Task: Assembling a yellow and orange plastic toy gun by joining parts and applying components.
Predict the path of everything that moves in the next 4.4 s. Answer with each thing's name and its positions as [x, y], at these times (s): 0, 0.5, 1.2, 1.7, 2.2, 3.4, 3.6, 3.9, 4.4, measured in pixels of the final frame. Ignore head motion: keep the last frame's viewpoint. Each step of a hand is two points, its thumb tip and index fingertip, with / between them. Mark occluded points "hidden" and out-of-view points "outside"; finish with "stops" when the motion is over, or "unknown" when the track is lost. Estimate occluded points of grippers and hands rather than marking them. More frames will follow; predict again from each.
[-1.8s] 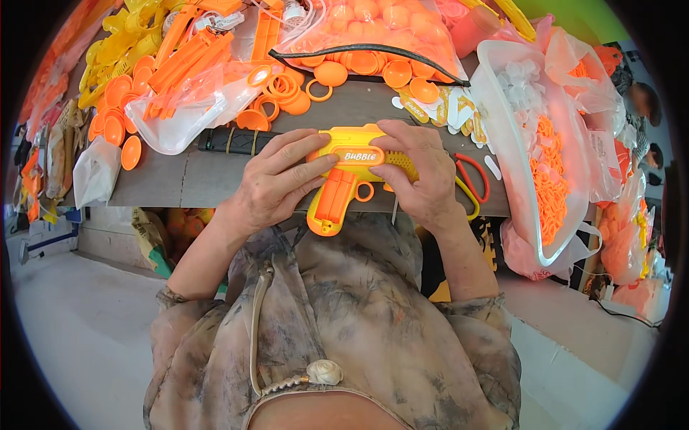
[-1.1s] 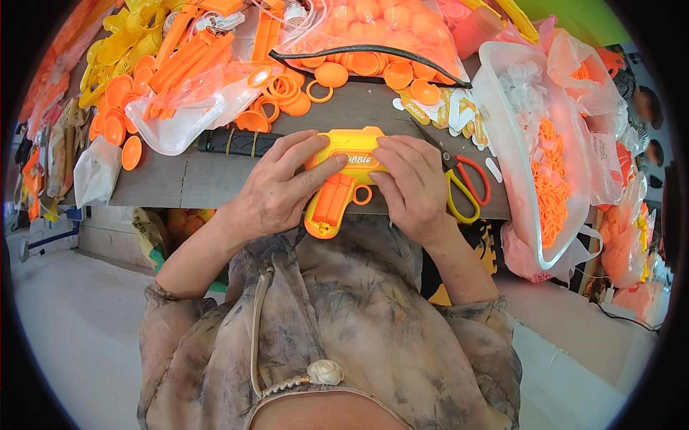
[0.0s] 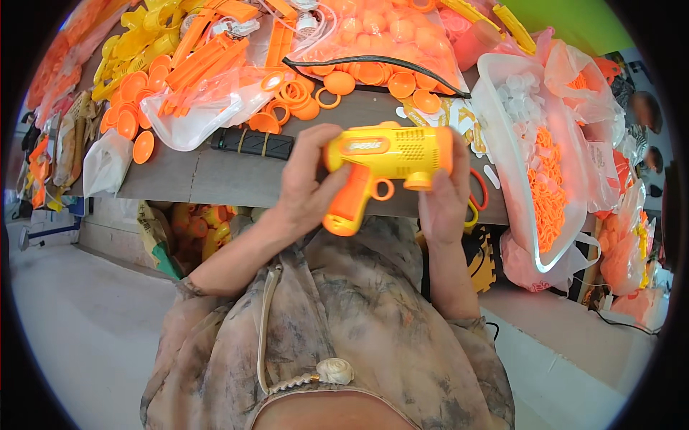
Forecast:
small orange ring: hidden hidden [262, 93] [242, 73] [366, 205] [332, 184] [329, 183] [330, 183] [335, 184]
left hand: [348, 171]/[342, 136] [275, 102]/[285, 85] [259, 92]/[261, 74] [261, 78]/[252, 54] [355, 219]/[356, 200] [334, 183]/[356, 140] [331, 182]/[350, 132] [330, 182]/[348, 131] [386, 140]/[386, 105]
right hand: [428, 171]/[445, 127] [320, 183]/[313, 150] [350, 184]/[351, 155] [367, 153]/[369, 126] [371, 219]/[372, 203] [445, 134]/[444, 121] [424, 128]/[429, 123] [420, 124]/[427, 121] [438, 129]/[439, 124]

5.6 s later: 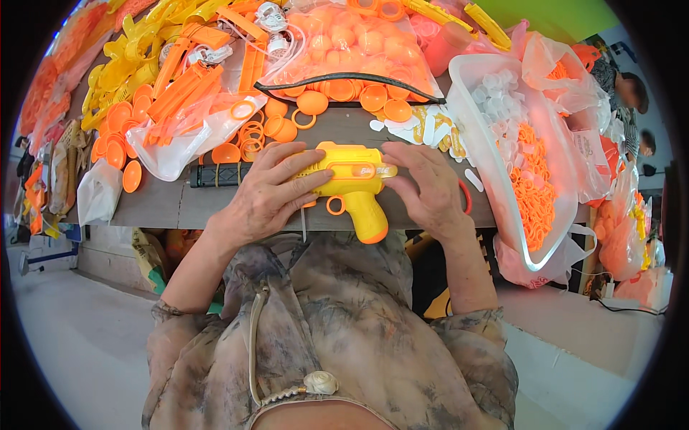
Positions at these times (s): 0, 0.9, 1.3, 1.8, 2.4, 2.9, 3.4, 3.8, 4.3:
assembled yellow and orange bubble gun: [340, 177] [342, 178] [339, 181] [342, 182] [292, 251] [176, 285] hidden hidden hidden
yellow gun shell half: hidden hidden hidden hidden [490, 24] [490, 24] [490, 24] [478, 26] [468, 9]
yellow gun shell half: hidden hidden hidden hidden hidden [490, 36] [490, 36] [490, 36] outside
left hand: [313, 200]/[330, 174] [310, 200]/[340, 174] [305, 202]/[335, 177] [317, 203]/[329, 150] [293, 285]/[294, 218] [184, 286]/[171, 259] [256, 223]/[253, 212] [266, 215]/[262, 209] [274, 213]/[268, 209]
right hand: [390, 179]/[388, 147] [373, 171]/[374, 150] [369, 167]/[366, 150] [371, 163]/[367, 140] [300, 278]/[292, 216] [275, 272]/[261, 240] [503, 60]/[501, 51] [498, 49]/[492, 30] [480, 12]/[482, 10]

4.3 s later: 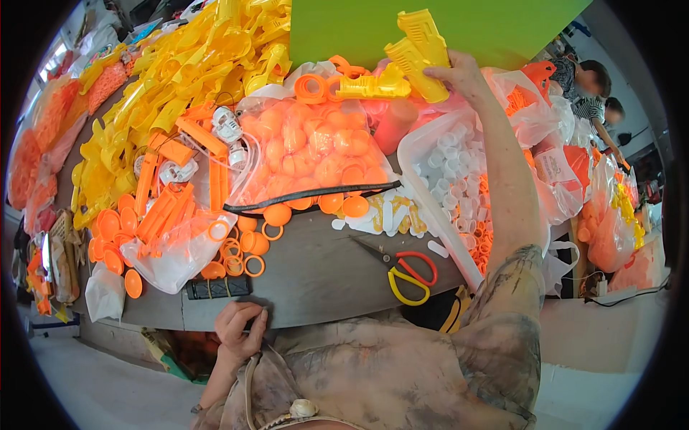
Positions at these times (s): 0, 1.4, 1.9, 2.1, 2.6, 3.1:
yellow gun shell half: [416, 69] [301, 280] [305, 257] stops
yellow gun shell half: [425, 38] [400, 86] stops
white bubble motor with tube: [226, 125] [226, 125] [226, 125] [226, 125] [229, 117] [212, 99]
left hand: [263, 313]/[258, 311] [298, 264]/[298, 245] [308, 301]/[293, 268] [309, 301]/[294, 266] [311, 299]/[295, 265] [210, 252]/[178, 220]
right hand: [427, 72]/[430, 65] [323, 283]/[312, 257] [317, 232]/[311, 208] [256, 149]/[257, 134] [234, 117]/[241, 105] [216, 71]/[222, 85]

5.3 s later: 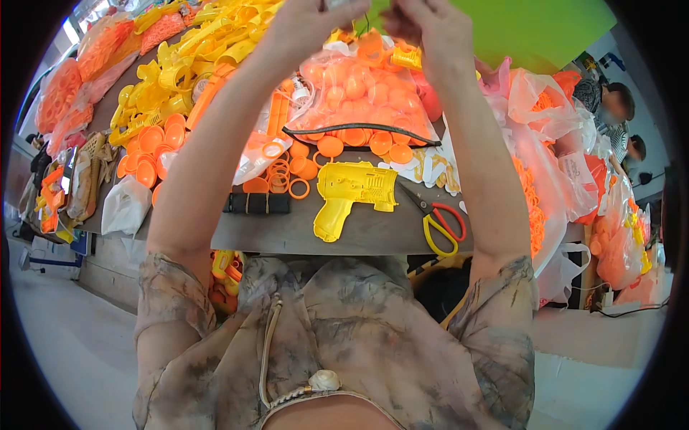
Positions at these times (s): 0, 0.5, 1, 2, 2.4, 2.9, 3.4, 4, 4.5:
white bubble motor with tube: [342, 4] [369, 188] [363, 193] [363, 164] [360, 162] [362, 163] [373, 168] [379, 179] [384, 173]
orange battery compartment: [372, 52] [357, 128] stops
left hand: [365, 14]/[354, 15] [360, 205]/[364, 179] [351, 209]/[364, 178] [365, 180]/[356, 174] [363, 178]/[351, 171] [364, 179]/[353, 171] [369, 183]/[364, 162] [370, 190]/[365, 170] [354, 192]/[350, 171]
right hand: [403, 1]/[393, 5] [370, 211]/[358, 204] [370, 207]/[352, 205] [377, 186]/[378, 192] [370, 185]/[377, 191] [366, 187]/[375, 189] [371, 192]/[381, 173] [373, 216]/[366, 193] [383, 182]/[390, 157]

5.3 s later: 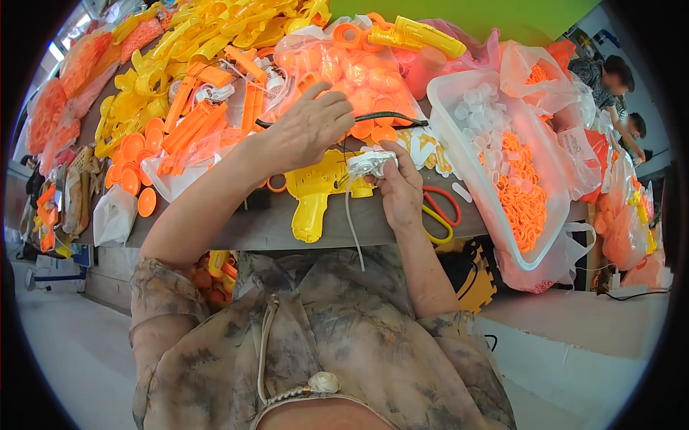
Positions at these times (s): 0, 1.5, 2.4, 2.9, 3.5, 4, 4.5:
white bubble motor with tube: [370, 164] [351, 165] [353, 168] [352, 169] [352, 164] [342, 171] [341, 167]
orange battery compartment: [312, 86] [296, 169] [305, 201] [306, 202] [309, 205] [295, 235] [295, 235]
left hand: [329, 134]/[343, 126] [307, 175]/[302, 150] [310, 180]/[309, 158] [310, 183]/[313, 162] [313, 181]/[315, 163] [329, 178]/[322, 161] [325, 183]/[322, 179]
right hand: [387, 160]/[381, 142] [358, 172]/[366, 160] [358, 177]/[365, 166] [358, 176]/[365, 167] [364, 163]/[365, 160] [343, 176]/[340, 158] [337, 171]/[337, 152]

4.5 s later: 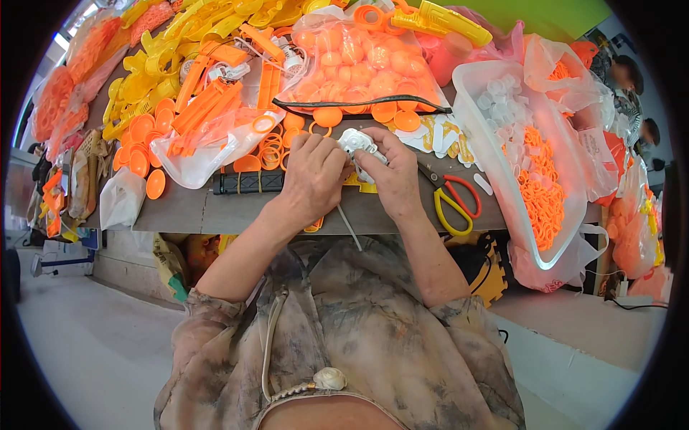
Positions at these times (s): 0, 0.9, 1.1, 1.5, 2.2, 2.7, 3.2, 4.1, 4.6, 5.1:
yellow gun shell half: [355, 181] [355, 181] [355, 181] [353, 191] [346, 162] [340, 153] [336, 157] [355, 175] [345, 164] [345, 164]
white bubble motor with tube: [361, 150] [372, 165] [364, 166] [355, 168] [331, 138] [329, 133] [326, 132] [367, 150] [356, 142] [356, 142]
orange battery compartment: [314, 218] [314, 218] [314, 218] [314, 218] [304, 197] [305, 196] [303, 199] [315, 218] [321, 196] [321, 196]
left hand: [343, 167]/[341, 162] [350, 175]/[368, 156] [342, 173]/[361, 147] [333, 177]/[344, 143] [324, 160]/[331, 121] [319, 157]/[327, 116] [318, 157]/[321, 117] [351, 168]/[362, 137] [319, 176]/[322, 145] [324, 172]/[334, 139]
right hand: [357, 154]/[357, 135] [353, 169]/[360, 139] [363, 175]/[367, 136] [368, 212]/[369, 155] [352, 175]/[363, 116] [347, 167]/[356, 108] [339, 172]/[356, 111] [368, 188]/[378, 131] [361, 232]/[368, 226] [362, 245]/[357, 250]

